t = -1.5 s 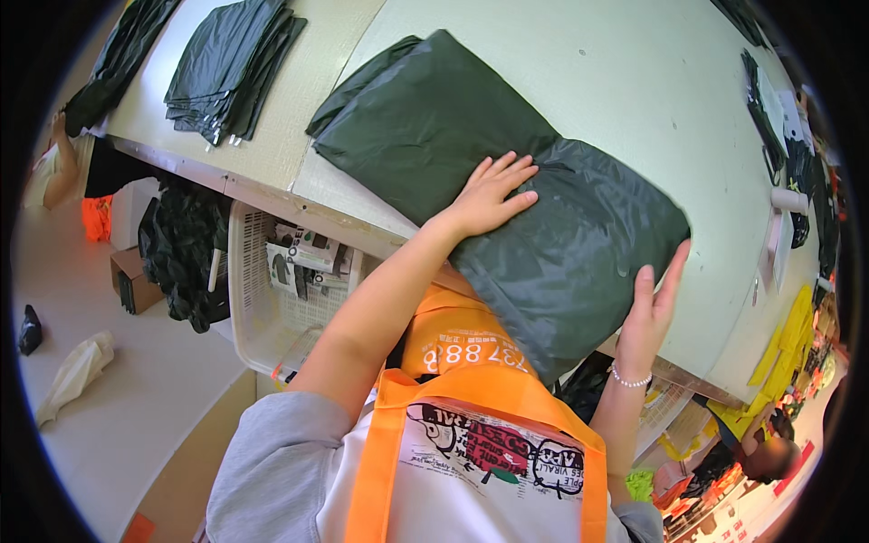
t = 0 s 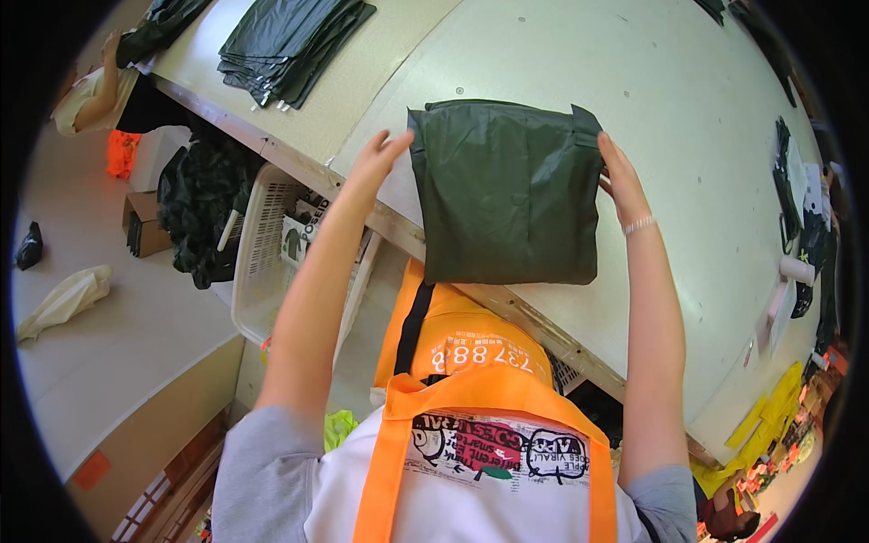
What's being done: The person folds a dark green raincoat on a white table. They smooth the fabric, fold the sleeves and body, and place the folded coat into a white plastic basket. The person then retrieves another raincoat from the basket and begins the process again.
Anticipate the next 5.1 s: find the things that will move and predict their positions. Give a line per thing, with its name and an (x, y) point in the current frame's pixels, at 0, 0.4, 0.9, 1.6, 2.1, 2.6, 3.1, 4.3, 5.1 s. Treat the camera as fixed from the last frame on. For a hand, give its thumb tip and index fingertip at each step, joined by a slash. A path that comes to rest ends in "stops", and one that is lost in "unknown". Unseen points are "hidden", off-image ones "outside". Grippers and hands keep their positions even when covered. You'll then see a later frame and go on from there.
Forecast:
dark green raincoat: (506, 193) (533, 167) (540, 203) (538, 197) (517, 230) (509, 119) (476, 123) (451, 222) (515, 268)
dark green zip pouch with printed label: (278, 35) (278, 35) (278, 35) (278, 35) (278, 35) (278, 35) (285, 14) (507, 123) (531, 157)
left hand: (413, 139)/(403, 139) (479, 78)/(477, 82) (428, 251)/(433, 242) (490, 185)/(463, 162) (466, 274)/(430, 229) (498, 209)/(488, 180) (339, 33)/(320, 11) (464, 152)/(468, 152) (459, 278)/(455, 265)
right hand: (600, 140)/(599, 147) (620, 123)/(609, 129) (564, 310)/(574, 306) (589, 228)/(605, 231) (533, 273)/(596, 266) (457, 171)/(495, 121) (456, 186)/(471, 127) (483, 274)/(484, 223) (530, 209)/(543, 210)

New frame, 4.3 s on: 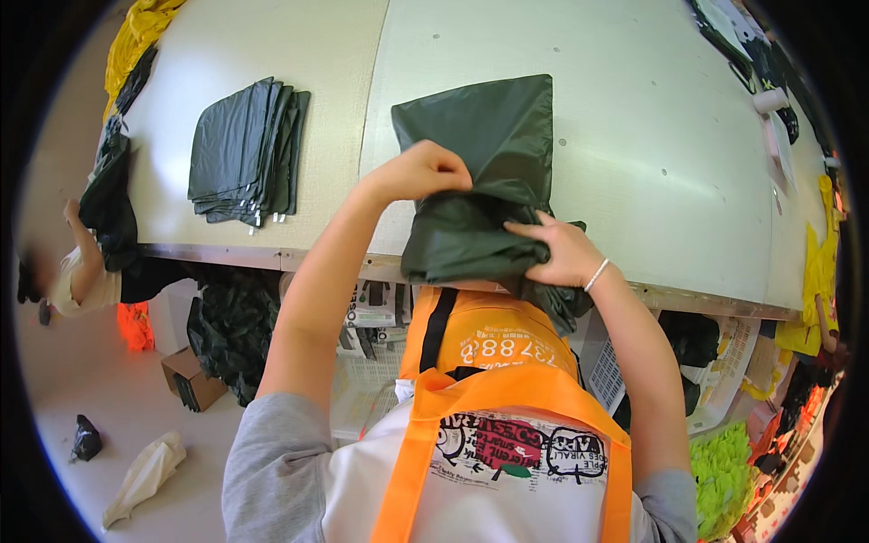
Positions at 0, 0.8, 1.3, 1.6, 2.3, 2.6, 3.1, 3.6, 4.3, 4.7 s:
dark green raincoat: (482, 244) (555, 252) (554, 238) (553, 231) (526, 194) (529, 199) (525, 206) (514, 206) (571, 169) (613, 156)
dark green zip pouch with printed label: (482, 136) (518, 153) (516, 157) (586, 137) (553, 124) (553, 118) (552, 125) (548, 128) (579, 117) (596, 111)
left hand: (460, 180)/(462, 178) (517, 287)/(506, 278) (578, 236)/(570, 232) (513, 227)/(525, 172) (524, 214)/(527, 201) (524, 215)/(529, 205) (520, 221)/(526, 215) (515, 206)/(531, 204) (573, 221)/(611, 192) (574, 177)/(630, 151)
right hand: (533, 272)/(510, 229) (540, 197)/(549, 191) (521, 220)/(526, 204) (575, 170)/(581, 146) (574, 176)/(577, 163) (546, 140)/(548, 139) (531, 130)/(541, 111) (508, 179)/(520, 155) (580, 208)/(568, 193) (599, 194)/(581, 182)

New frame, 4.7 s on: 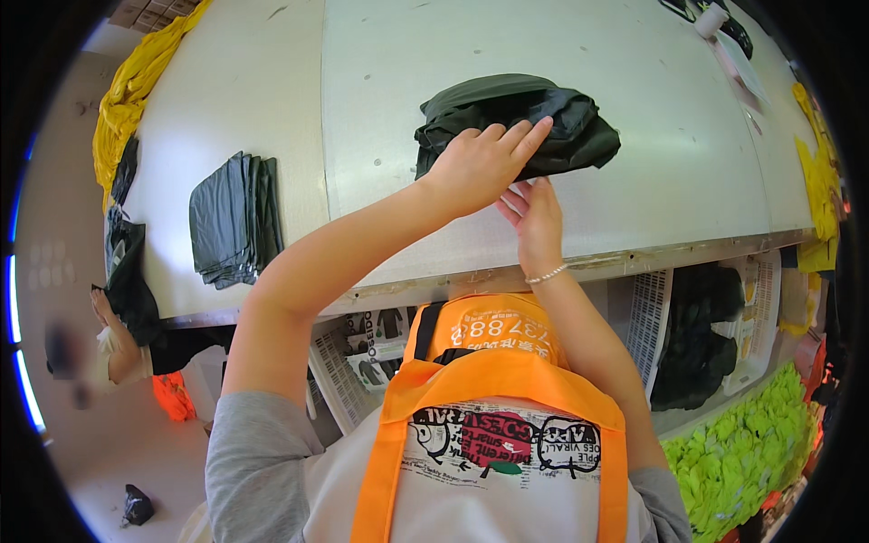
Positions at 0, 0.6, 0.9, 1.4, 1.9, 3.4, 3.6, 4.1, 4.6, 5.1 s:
dark green raincoat: (530, 133) (552, 161) (563, 135) (585, 162) (562, 177) (577, 196) (584, 191) (592, 170) (596, 171) (589, 159)
dark green zip pouch with printed label: (493, 98) (508, 118) (509, 115) (521, 134) (512, 127) (523, 174) (526, 174) (539, 174) (548, 185) (545, 193)
left hand: (502, 167)/(542, 122) (535, 195)/(572, 166) (539, 165)/(565, 130) (565, 189)/(576, 133) (535, 173)/(562, 139) (569, 269)/(566, 203) (569, 242)/(570, 203) (588, 243)/(585, 226) (603, 248)/(610, 229) (616, 236)/(610, 196)
right hand: (532, 174)/(518, 169) (520, 208)/(509, 205) (531, 208)/(519, 206) (540, 221)/(562, 210) (555, 227)/(556, 220) (582, 257)/(583, 255) (579, 253)/(580, 250) (602, 260)/(601, 257) (619, 253)/(621, 251) (624, 227)/(634, 219)

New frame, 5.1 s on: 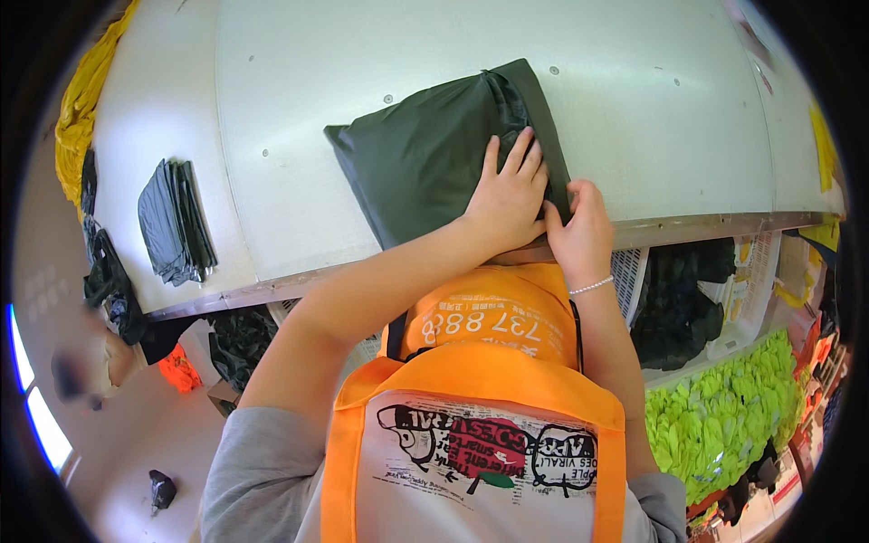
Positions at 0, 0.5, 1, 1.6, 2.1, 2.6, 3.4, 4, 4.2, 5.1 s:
dark green zip pouch with printed label: (445, 163) (451, 158) (456, 164) (478, 199) (502, 199) (488, 184) (500, 150) (338, 315) stops
left hand: (547, 212)/(540, 159) (553, 202)/(548, 155) (506, 147)/(499, 93) (483, 114)/(472, 79) (477, 78)/(478, 80) (480, 75)/(472, 82) (412, 258)/(362, 236) (305, 419)/(309, 424) (319, 374)/(317, 374) (719, 219)/(716, 176)
right hand: (556, 202)/(572, 191) (563, 201)/(568, 201) (539, 137)/(546, 126) (504, 130)/(505, 120) (494, 74)/(495, 77) (555, 220)/(548, 210) (558, 195)/(554, 193) (357, 366)/(354, 340) (440, 331)/(443, 315) (636, 270)/(628, 273)

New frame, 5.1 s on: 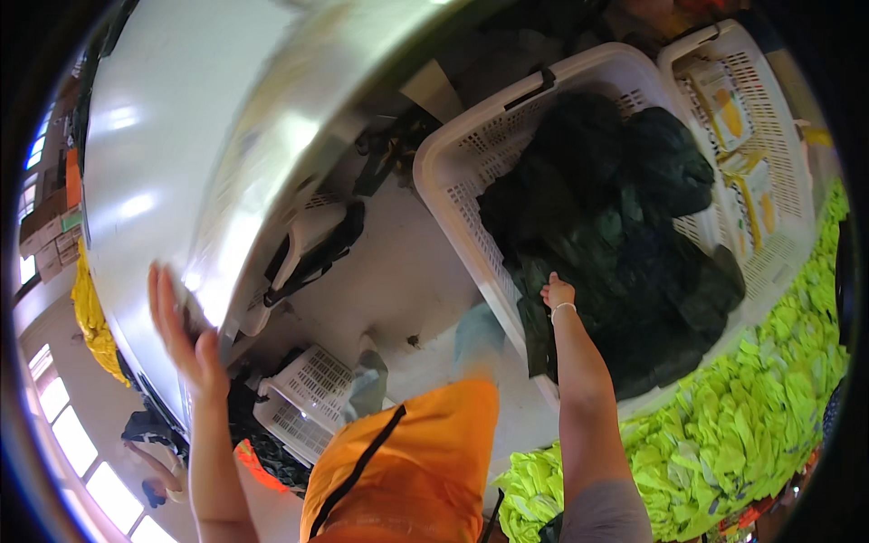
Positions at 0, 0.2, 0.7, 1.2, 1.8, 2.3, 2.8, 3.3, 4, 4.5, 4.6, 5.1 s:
dark green raincoat: (577, 265) (567, 222) (608, 249) (336, 472) (316, 480) hidden outside (189, 533) outside outside hidden hidden
left hand: (203, 332)/(164, 272) (195, 355)/(151, 293) (217, 317)/(178, 275) (392, 497)/(382, 431) outside/(303, 531) outside/(272, 527) (117, 534)/(98, 497) unknown
right hand: (548, 269)/(543, 278) (569, 232)/(558, 235) (668, 321)/(655, 299) outside (481, 408)/(463, 376) unknown

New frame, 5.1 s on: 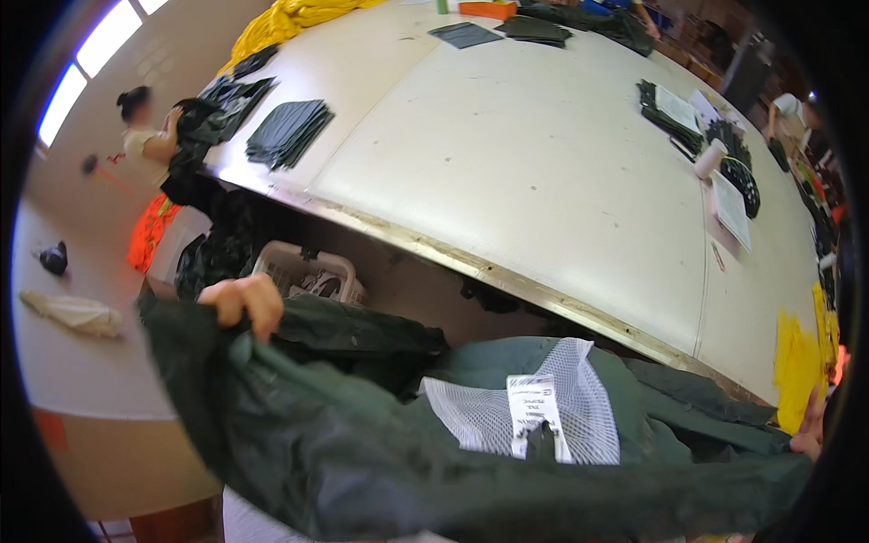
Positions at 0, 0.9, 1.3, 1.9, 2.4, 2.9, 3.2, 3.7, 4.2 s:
dark green raincoat: (468, 441) (570, 203) (569, 217) (549, 209) (545, 195) (560, 204) (561, 187) (562, 195) (573, 204)
left hand: (212, 323)/(229, 330) (509, 106)/(495, 113) (501, 141)/(489, 142) (531, 194)/(526, 196) (547, 201)/(550, 218) (573, 214)/(577, 223) (572, 207)/(576, 214) (565, 178)/(575, 192) (508, 153)/(507, 153)
right hand: (792, 407)/(793, 409) (662, 170)/(671, 186) (645, 194)/(656, 202) (593, 216)/(586, 219) (623, 192)/(607, 181) (658, 221)/(667, 216) (608, 192)/(608, 193) (582, 218)/(579, 227) (649, 238)/(648, 235)

